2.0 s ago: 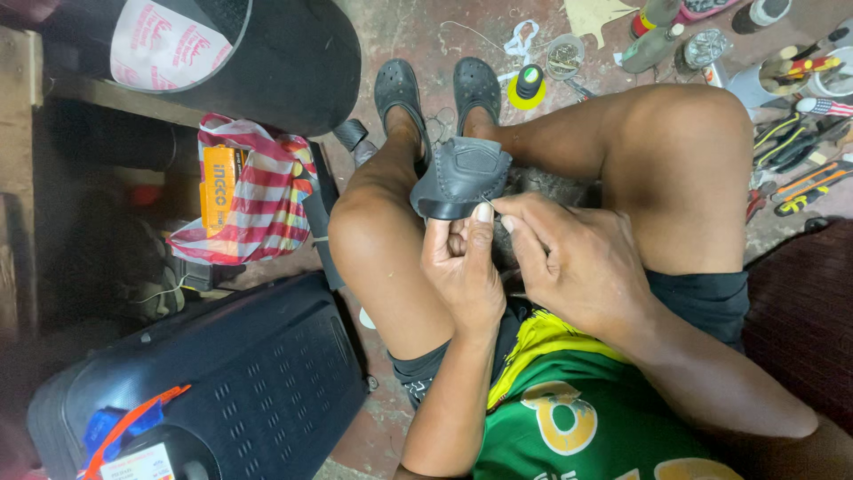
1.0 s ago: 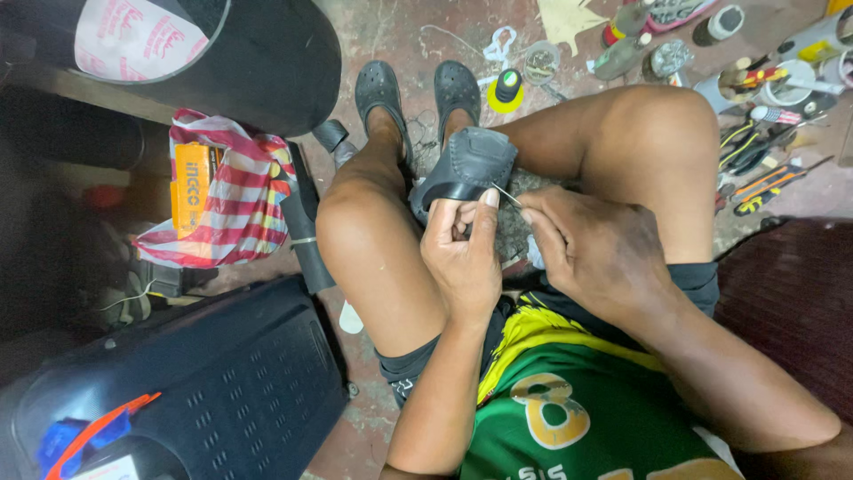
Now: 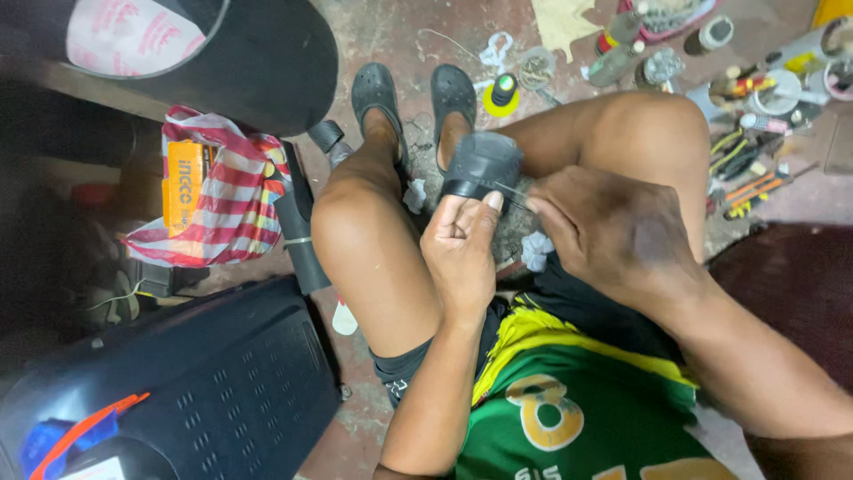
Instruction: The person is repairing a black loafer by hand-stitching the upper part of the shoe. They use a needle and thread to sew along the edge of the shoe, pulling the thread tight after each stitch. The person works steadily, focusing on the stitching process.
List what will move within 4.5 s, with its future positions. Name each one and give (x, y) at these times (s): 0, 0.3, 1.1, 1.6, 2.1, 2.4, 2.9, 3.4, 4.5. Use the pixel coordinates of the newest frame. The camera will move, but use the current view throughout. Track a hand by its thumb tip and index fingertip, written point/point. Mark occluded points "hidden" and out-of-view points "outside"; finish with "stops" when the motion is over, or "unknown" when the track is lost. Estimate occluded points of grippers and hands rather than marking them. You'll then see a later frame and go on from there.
black loafer: (481, 169) (477, 169) (489, 174) (514, 193) (541, 283) (546, 306) (534, 365) (595, 324) (631, 359)
sewing needle with black thread: (512, 191) (510, 186) hidden hidden (472, 164) (445, 188) (490, 228) (535, 192) hidden
left hand: (492, 211)/(488, 195) (493, 206)/(488, 193) (498, 209)/(506, 186) (501, 262)/(498, 203) (442, 253)/(399, 202) (451, 266)/(423, 206) (457, 258)/(476, 231) (524, 240)/(502, 204) (504, 242)/(527, 223)
right hand: (534, 201)/(543, 194) (532, 194)/(552, 199) (522, 177)/(532, 163) (526, 268)/(534, 156) (524, 248)/(492, 200) (519, 255)/(484, 239) (579, 251)/(576, 203) (556, 251)/(534, 230) (532, 231)/(523, 222)

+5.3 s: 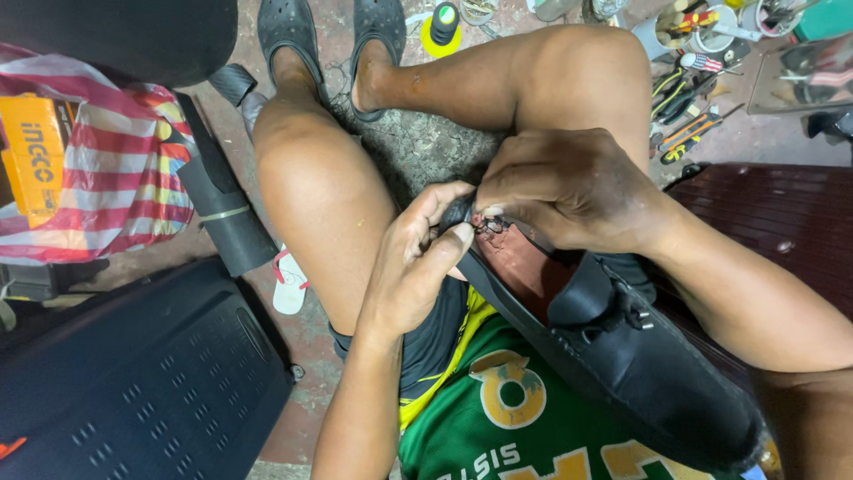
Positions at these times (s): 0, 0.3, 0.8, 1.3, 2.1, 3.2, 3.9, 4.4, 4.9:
black loafer: (606, 333) (581, 310) (563, 323) (540, 308) (541, 318) (544, 314) (534, 320) (533, 336) (494, 270)
sewing needle with black thread: (473, 216) (474, 212) (491, 229) (471, 220) (466, 236) (463, 240) hidden hidden (429, 219)
left hand: (464, 231)/(473, 188) (469, 241)/(471, 190) (480, 233)/(478, 198) (463, 226)/(458, 198) (459, 224)/(451, 200) (456, 234)/(453, 205) (447, 239)/(440, 199) (440, 245)/(436, 217) (409, 240)/(371, 208)
right hand: (496, 209)/(484, 200) (514, 222)/(491, 208) (518, 228)/(506, 226) (490, 213)/(485, 210) (505, 258)/(480, 248) (501, 246)/(463, 237) (490, 262)/(449, 247) (470, 269)/(464, 266) (450, 227)/(445, 220)

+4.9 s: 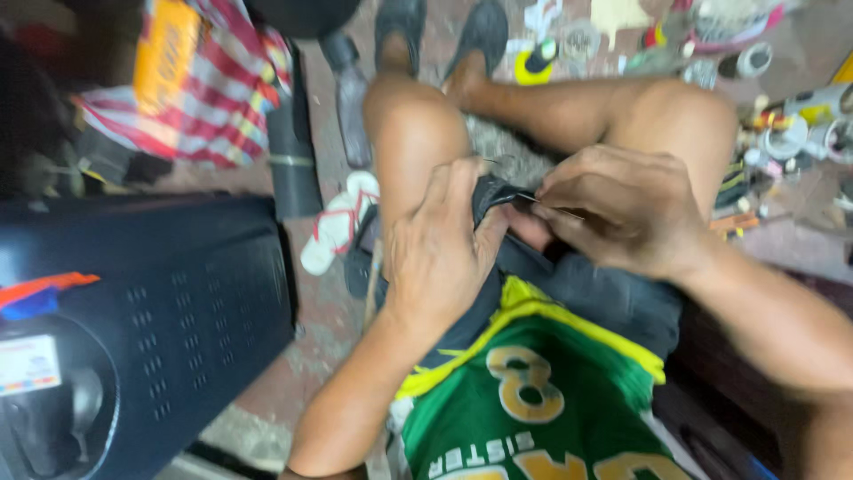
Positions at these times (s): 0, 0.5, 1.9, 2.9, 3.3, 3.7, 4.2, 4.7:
black loafer: (566, 267) (521, 162) (535, 200) (545, 226) (565, 220) (546, 226) (543, 239) (532, 233)
sewing needle with black thread: (529, 199) (496, 196) (669, 257) (604, 272) (558, 283) (541, 258) (555, 288) (556, 300)
left hand: (498, 215)/(479, 173) (486, 195)/(457, 140) (460, 185)/(410, 115) (460, 194)/(446, 161) (436, 185)/(435, 167) (442, 225)/(428, 193) (464, 258)/(436, 199) (460, 232)/(437, 203)
right hand: (543, 214)/(547, 202) (499, 205)/(520, 201) (701, 281)/(694, 273) (817, 237)/(796, 238) (573, 295)/(591, 320) (558, 266)/(566, 277) (578, 298)/(582, 309) (580, 312)/(588, 324)

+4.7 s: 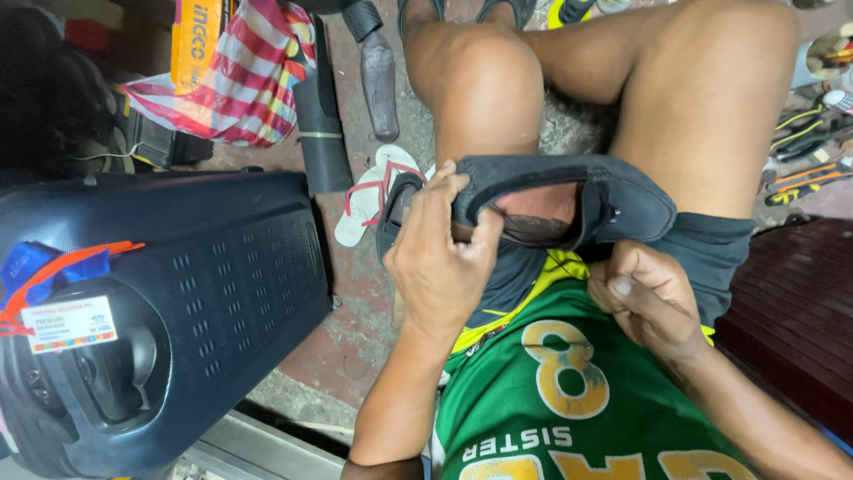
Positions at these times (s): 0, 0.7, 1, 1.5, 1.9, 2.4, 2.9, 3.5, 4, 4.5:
black loafer: (560, 203) (610, 202) (636, 229) (671, 246) (628, 292) (646, 297) (663, 321) (634, 333) (662, 331) (674, 306)
sewing needle with black thread: (593, 273) (614, 266) (647, 236) (705, 185) (607, 152) (631, 127) hidden hidden (636, 176) (642, 147)
left hand: (483, 209)/(457, 180) (455, 190)/(450, 171) (492, 174)/(502, 162) (551, 134)/(545, 133) (575, 155)/(578, 154) (553, 155)/(579, 141) (530, 170)/(537, 162) (545, 165)/(553, 168) (584, 145)/(584, 152) (574, 150)/(593, 130)
right hand: (620, 285)/(630, 297) (649, 285)/(641, 263) (832, 266)/(816, 196) (727, 207)/(702, 216) (605, 187)/(624, 153) (608, 160)/(613, 168) (696, 132)/(670, 140) (840, 290)/(813, 274) (689, 194)/(686, 167) (662, 182)/(683, 162)

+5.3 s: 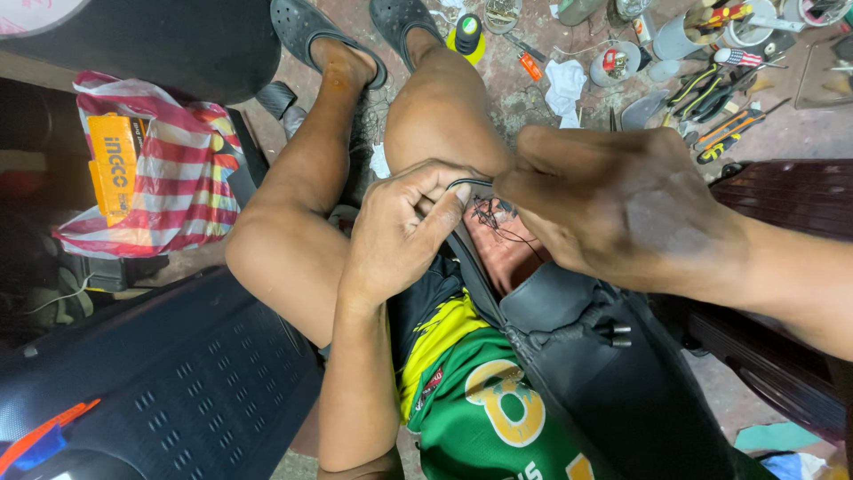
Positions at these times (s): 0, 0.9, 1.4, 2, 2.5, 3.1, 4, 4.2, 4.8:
black loafer: (586, 333) (589, 331) (599, 331) (567, 342) stops
sewing needle with black thread: (492, 196) (490, 193) (488, 189) (496, 205) (502, 205) (509, 190) (505, 197) (508, 196) (514, 191)
left hand: (462, 194)/(471, 181) (463, 196)/(469, 184) (465, 203)/(473, 185) (467, 211)/(485, 188) (472, 205)/(488, 188) (474, 197)/(482, 181) (472, 197)/(487, 178) (476, 197)/(489, 178) (481, 197)/(490, 181)
right hand: (517, 208)/(527, 196) (508, 199)/(524, 187) (510, 184)/(514, 178) (531, 214)/(520, 199) (530, 213)/(531, 201) (525, 184)/(520, 178) (533, 190)/(533, 187) (523, 189)/(524, 185) (533, 187)/(524, 179)

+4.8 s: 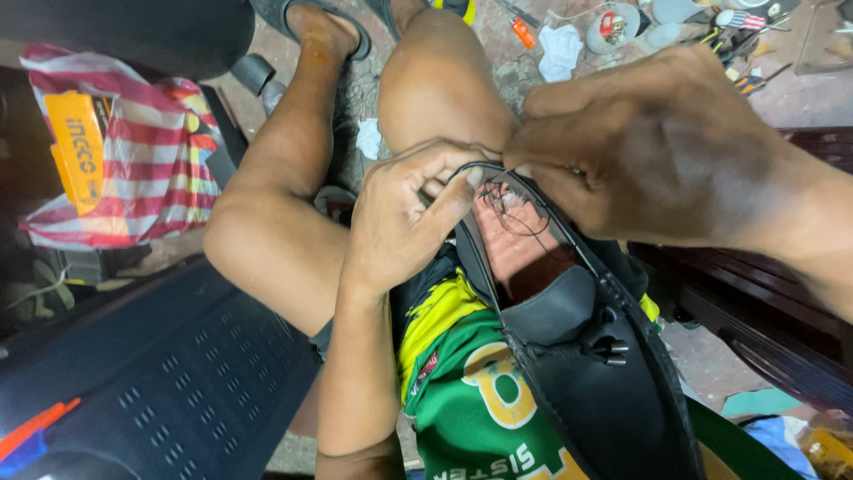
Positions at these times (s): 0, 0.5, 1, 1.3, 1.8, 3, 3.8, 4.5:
black loafer: (570, 327) (571, 327) (571, 327) (570, 329) (574, 325) (570, 331) (585, 326) (606, 348)
sewing needle with black thread: (507, 172) (501, 179) (502, 179) (500, 180) (503, 171) (498, 150) (501, 151) (512, 218)
left hand: (473, 180)/(481, 162) (471, 179)/(485, 157) (471, 181)/(488, 159) (471, 180)/(484, 157) (478, 180)/(483, 159) (486, 181)/(494, 160) (498, 181)/(497, 157) (498, 173)/(505, 146)
right hand: (527, 167)/(517, 159) (539, 175)/(536, 170) (562, 188)/(534, 164) (558, 198)/(524, 161) (529, 170)/(531, 162) (490, 141)/(520, 135) (483, 126)/(518, 119) (522, 290)/(540, 245)

